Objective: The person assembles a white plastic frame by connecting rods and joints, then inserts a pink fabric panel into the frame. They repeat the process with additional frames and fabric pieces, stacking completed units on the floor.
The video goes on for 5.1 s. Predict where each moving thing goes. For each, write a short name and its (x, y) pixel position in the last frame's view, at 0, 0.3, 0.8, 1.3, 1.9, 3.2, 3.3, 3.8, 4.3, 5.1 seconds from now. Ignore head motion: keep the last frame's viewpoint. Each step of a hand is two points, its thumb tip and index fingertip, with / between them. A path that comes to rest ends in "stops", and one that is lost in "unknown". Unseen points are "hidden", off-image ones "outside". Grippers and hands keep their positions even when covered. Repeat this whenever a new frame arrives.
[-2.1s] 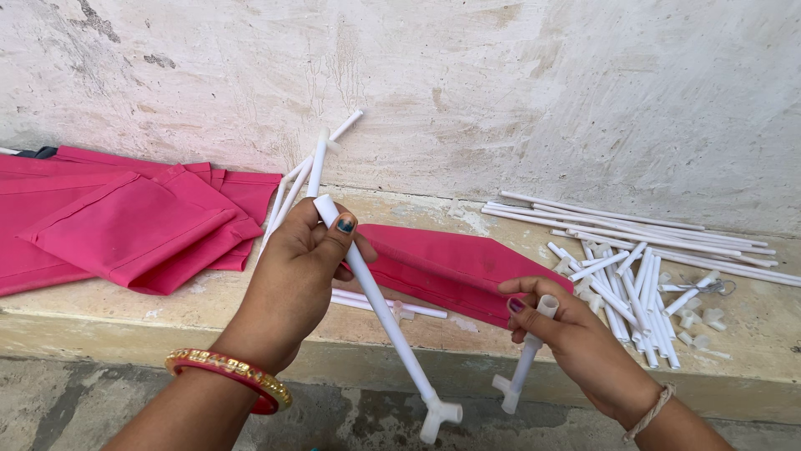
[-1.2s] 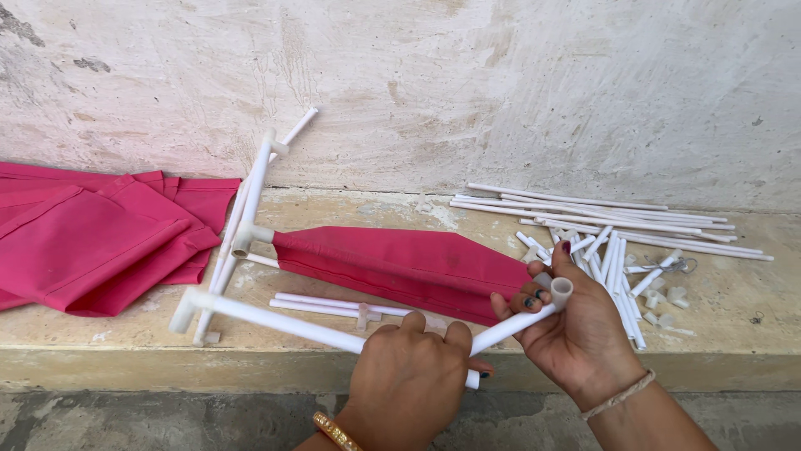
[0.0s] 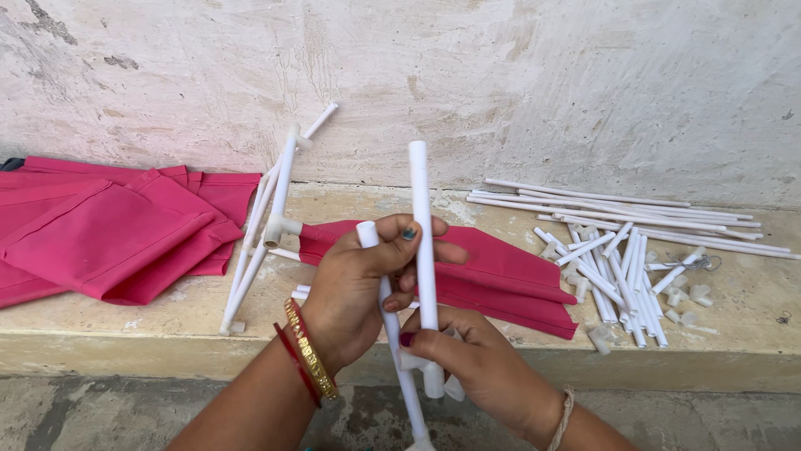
white plastic rod: (393, 336) (407, 333) (416, 269) (365, 224) (328, 340) (294, 341) (325, 336) (393, 330) (459, 344) (432, 291)
white plastic rod: (423, 238) (420, 242) (427, 219) (570, 231) hidden (428, 323) (439, 322) (497, 307) (424, 248) (455, 327)
white plastic corner connector: (422, 446) (432, 450) (504, 440) (322, 371) (189, 264) (229, 350) (296, 344) (380, 336) outside (563, 421)
white plastic joint connector: (429, 370) (446, 345) (467, 330) (579, 302) (531, 397) (613, 333) (624, 335) (576, 269) hidden hidden
left hand: (409, 230)/(436, 230) (418, 208)/(435, 217) (419, 178)/(429, 198) (397, 210)/(391, 227) (465, 410)/(435, 386) (439, 337)/(418, 324) (453, 342)/(437, 325) (519, 330)/(500, 310) (433, 207)/(436, 246) (478, 357)/(481, 322)
right hand: (410, 334)/(394, 344) (408, 320)/(417, 350) (444, 280)/(454, 333) (564, 262)/(551, 278) outside/(521, 442) (605, 301)/(598, 323) (622, 305)/(616, 327) (719, 231)/(670, 264) (495, 382)/(471, 341) (524, 436)/(501, 407)

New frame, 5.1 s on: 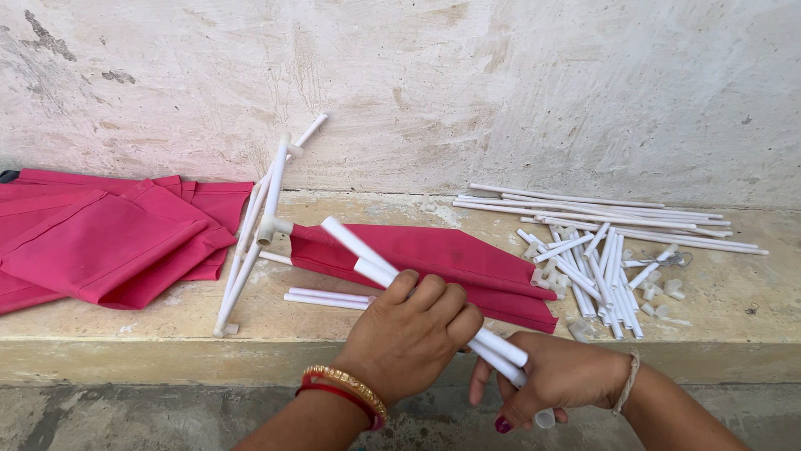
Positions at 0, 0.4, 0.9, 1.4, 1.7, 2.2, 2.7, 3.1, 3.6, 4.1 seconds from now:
white plastic rod: (419, 291) (407, 350) (456, 356) (294, 284) (311, 289) (323, 320) (330, 311) (425, 290) (423, 269) (404, 324)
white plastic rod: (441, 323) (452, 341) (450, 346) (321, 264) (352, 284) (372, 307) (368, 316) (447, 279) (438, 282) (443, 327)
white plastic corner connector: (541, 407) (549, 311) (596, 288) (634, 298) (569, 295) (526, 305) (527, 314) (514, 322) (517, 343) hidden
short white plastic rod: (328, 302) (328, 302) (328, 302) (328, 302) (328, 302) (328, 302) (415, 312) (489, 320) (536, 341) (497, 351)
white plastic joint connector: (375, 309) (375, 309) (375, 309) (375, 309) (375, 309) (409, 302) (446, 294) (478, 288) hidden hidden
left hand: (462, 350)/(465, 318) (473, 355)/(470, 325) (515, 320)/(468, 359) (346, 265)/(336, 258) (354, 291)/(360, 278) (365, 319)/(379, 294) (376, 319)/(381, 314) (457, 292)/(454, 282) (457, 278)/(471, 248) (465, 353)/(441, 338)
right hand: (506, 423)/(486, 398) (540, 282)/(532, 322) (545, 256)/(566, 285) (627, 268)/(629, 286) (550, 287)/(550, 289) (512, 295)/(506, 296) (510, 298)/(506, 304) (495, 282)/(485, 306) (482, 320)/(492, 346) (481, 377)/(505, 370)

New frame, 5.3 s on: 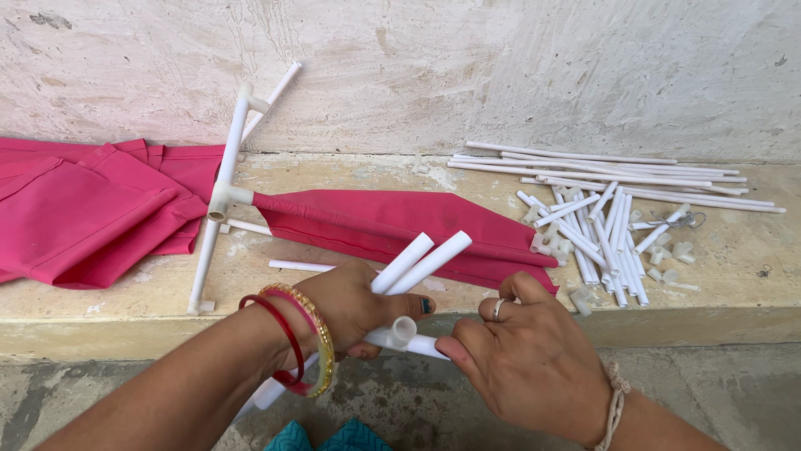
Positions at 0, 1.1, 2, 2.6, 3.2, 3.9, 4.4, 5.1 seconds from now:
white plastic rod: (363, 316) (215, 271) (364, 358) (383, 267) (417, 348) (556, 198) stops
white plastic rod: (350, 307) (259, 256) (372, 343) (367, 281) (402, 328) (528, 188) stops
short white plastic rod: (432, 347) (298, 268) (463, 408) (596, 300) (661, 247) outside (570, 386) (553, 437)
white plastic joint connector: (398, 333) (277, 280) (411, 376) (434, 323) (607, 233) (648, 242) hidden hidden
pink fabric panel: (400, 228) (419, 239) (403, 232) stops
left hand: (434, 305)/(405, 332) (294, 264)/(267, 272) (433, 336)/(428, 353) (381, 305)/(368, 306) (443, 325)/(434, 299) (540, 206)/(531, 157) (487, 351)/(479, 319) (463, 359)/(473, 316)
right hand: (443, 351)/(477, 354) (408, 264)/(412, 275) (434, 383)/(456, 377) (455, 344)/(474, 357) (612, 261)/(605, 276) (649, 261)/(640, 286) (518, 362)/(502, 374) (480, 337)/(484, 371)

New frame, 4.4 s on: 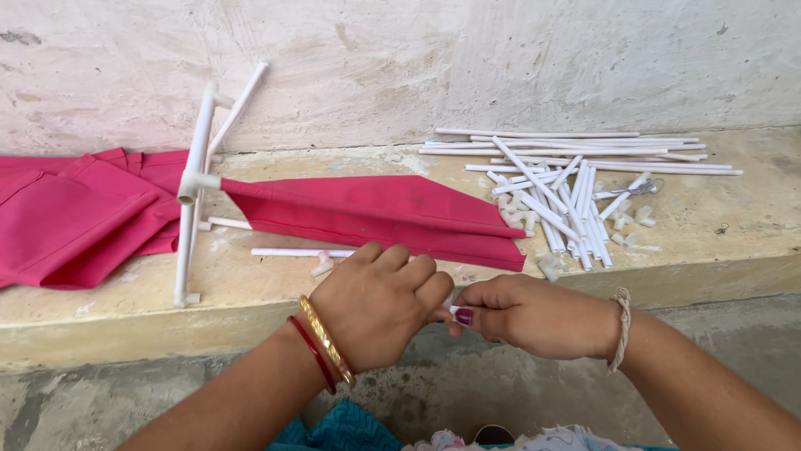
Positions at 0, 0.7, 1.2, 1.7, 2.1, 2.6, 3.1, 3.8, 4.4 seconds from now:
short white plastic rod: (458, 312) (496, 370) (461, 325) (532, 297) (577, 225) (631, 246) (577, 195) hidden hidden
white plastic joint connector: hidden hidden hidden (196, 216) (389, 309) hidden hidden hidden hidden
pink fabric panel: (376, 215) (376, 215) (376, 215) (376, 215) (376, 215) (376, 215) (376, 215) (347, 218) (337, 219)
white plastic rod frame: (196, 182) (196, 182) (196, 182) (196, 182) (196, 182) (196, 182) (196, 182) (155, 156) (107, 189)
left hand: (440, 318)/(434, 290) (419, 327)/(426, 286) (386, 357)/(378, 334) (246, 223)/(216, 227) (390, 324)/(396, 304) (478, 217)/(457, 199) (452, 220)/(447, 205) (174, 192)/(182, 183) outside/(4, 172)
right hand: (471, 327)/(458, 339) (436, 307)/(440, 337) (404, 330)/(399, 319) (493, 243)/(478, 262) (578, 198)/(565, 196) (633, 232)/(626, 230) (596, 219)/(622, 179) (425, 284)/(432, 229) (377, 212)/(373, 192)

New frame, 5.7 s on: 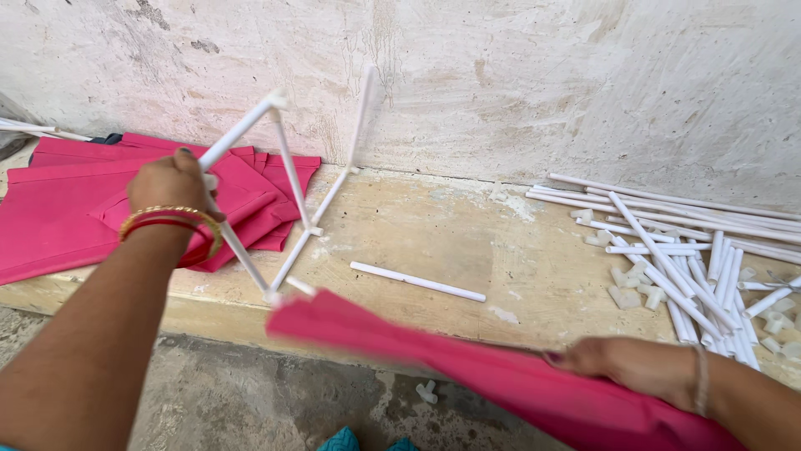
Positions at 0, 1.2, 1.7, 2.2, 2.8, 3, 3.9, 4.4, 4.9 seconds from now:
pink fabric panel: (513, 382) (652, 396) (634, 349) (638, 364) (679, 390) (689, 419) (694, 384) (707, 416) (770, 391)
white plastic rod frame: (285, 200) (214, 187) (237, 219) stops
long white plastic rod: hidden (401, 277) (328, 251) (299, 264) (314, 272) (323, 271) (287, 220) (327, 232) (564, 220)
left hand: (186, 149)/(207, 181) (371, 274)/(366, 282) (308, 233)/(327, 245) (237, 251)/(227, 252) (420, 312)/(413, 293) (428, 314)/(424, 295) (155, 271)/(148, 260) (267, 262)/(283, 240) (532, 219)/(540, 209)
right hand: (562, 362)/(567, 385) (671, 331)/(690, 304) (709, 315)/(701, 290) (717, 310)/(709, 289) (657, 355)/(653, 321) (632, 360)/(621, 324) (733, 324)/(718, 308) (712, 340)/(697, 322) (735, 338)/(725, 330)

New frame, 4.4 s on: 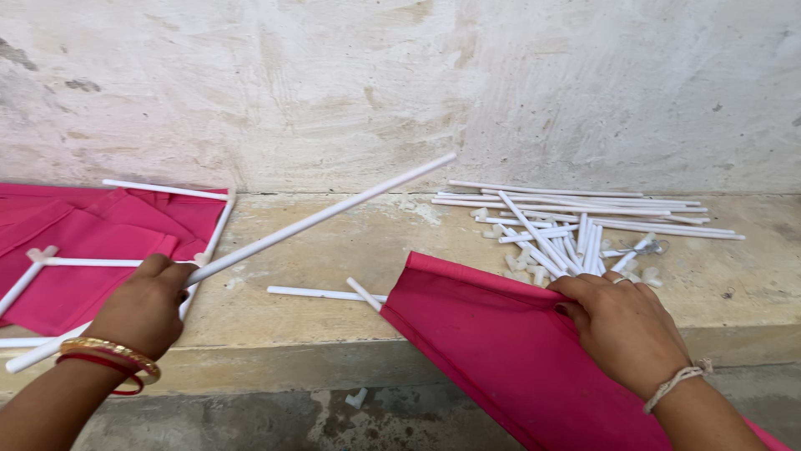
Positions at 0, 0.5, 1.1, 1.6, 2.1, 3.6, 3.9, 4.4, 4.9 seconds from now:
pink fabric panel: (538, 357) (559, 346) (567, 315) (495, 315) (499, 220) (561, 274) (559, 266) (548, 259) (560, 267)
long white plastic rod: (238, 257) (462, 222) (543, 195) stops
long white plastic rod: (364, 294) (364, 294) (364, 294) (307, 296) hidden (308, 328) (276, 304) (256, 336) (230, 315)
left hand: (175, 294)/(191, 270) (431, 224)/(438, 214) (360, 231)/(375, 220) (307, 335)/(310, 293) (338, 328)/(320, 362) (398, 305)/(385, 300) (352, 295)/(325, 304) (392, 294)/(377, 296) (294, 305)/(277, 305)
right hand: (561, 303)/(553, 291) (580, 299)/(575, 294) (576, 276)/(570, 272) (552, 260)/(543, 271) (523, 254)/(514, 259) (504, 249)/(490, 251) (518, 232)/(503, 236) (491, 240)/(478, 241) (522, 240)/(508, 242)

